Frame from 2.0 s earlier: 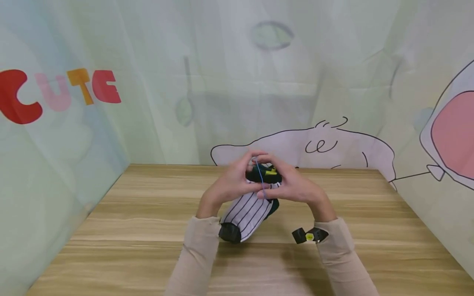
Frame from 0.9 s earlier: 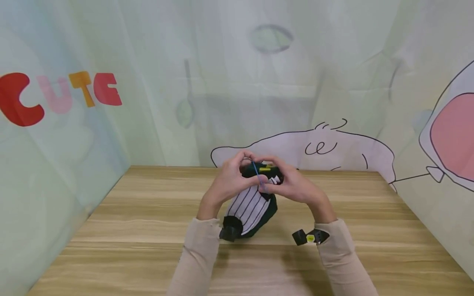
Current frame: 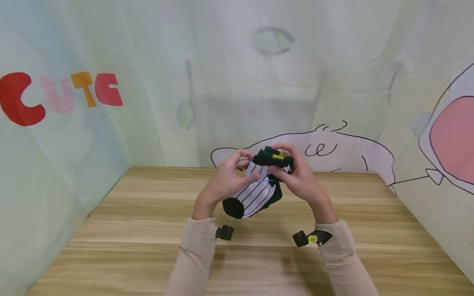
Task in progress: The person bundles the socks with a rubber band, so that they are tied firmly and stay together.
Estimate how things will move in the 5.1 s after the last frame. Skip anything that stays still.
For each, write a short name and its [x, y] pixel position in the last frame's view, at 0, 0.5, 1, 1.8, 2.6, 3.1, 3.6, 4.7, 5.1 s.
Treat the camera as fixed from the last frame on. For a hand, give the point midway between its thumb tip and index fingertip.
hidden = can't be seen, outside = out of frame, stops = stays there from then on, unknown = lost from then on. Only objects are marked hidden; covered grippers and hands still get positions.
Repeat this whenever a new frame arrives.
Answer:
bundle of striped white and dark green socks: [258, 185] [260, 184] [260, 186] [246, 179] [239, 180] [237, 181] [239, 180] [239, 169] [238, 174]
thin blue rubber band: [271, 181] [274, 179] [271, 181] [261, 176] [267, 176] [269, 182] [272, 184] [279, 158] [274, 164]
left hand: [249, 167] [253, 166] [255, 166] [240, 161] [229, 160] [226, 160] [227, 158] [224, 151] [223, 150]
right hand: [262, 159] [264, 155] [261, 156] [264, 164] [282, 181] [292, 196] [291, 196] [284, 142] [269, 146]

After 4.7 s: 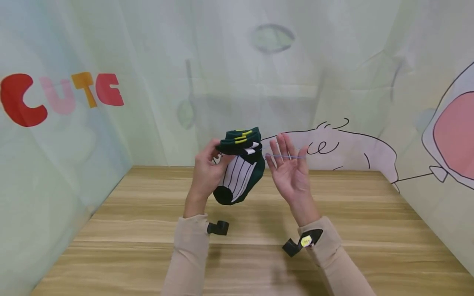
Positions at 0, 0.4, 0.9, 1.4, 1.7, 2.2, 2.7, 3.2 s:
bundle of striped white and dark green socks: [240, 168] [239, 173] [242, 177] [241, 188] [240, 193] [241, 198] [236, 199] [234, 191]
thin blue rubber band: [280, 156] [275, 163] [274, 168] [266, 171] [268, 164] [264, 166] [254, 171] [245, 176]
left hand: [225, 150] [224, 149] [234, 154] [242, 159] [244, 162] [250, 161] [249, 162] [245, 163]
right hand: [285, 140] [270, 144] [261, 150] [253, 156] [251, 158] [245, 164] [238, 175] [241, 176]

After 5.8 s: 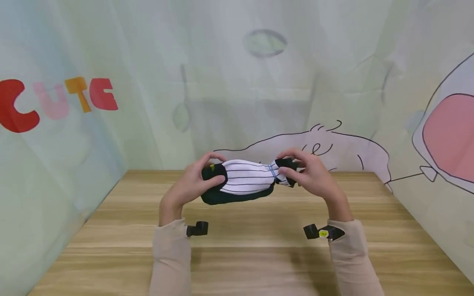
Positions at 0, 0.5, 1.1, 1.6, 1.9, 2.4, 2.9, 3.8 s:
bundle of striped white and dark green socks: [248, 180] [247, 181] [247, 188] [246, 197] [245, 204] [247, 215] [246, 219] [245, 219]
thin blue rubber band: [273, 173] [273, 174] [271, 184] [270, 195] [269, 201] [271, 211] [268, 215] [268, 216]
left hand: [216, 169] [219, 169] [222, 175] [221, 182] [220, 190] [220, 200] [221, 205] [220, 194]
right hand: [271, 164] [269, 166] [266, 176] [265, 184] [265, 190] [265, 199] [263, 203] [266, 199]

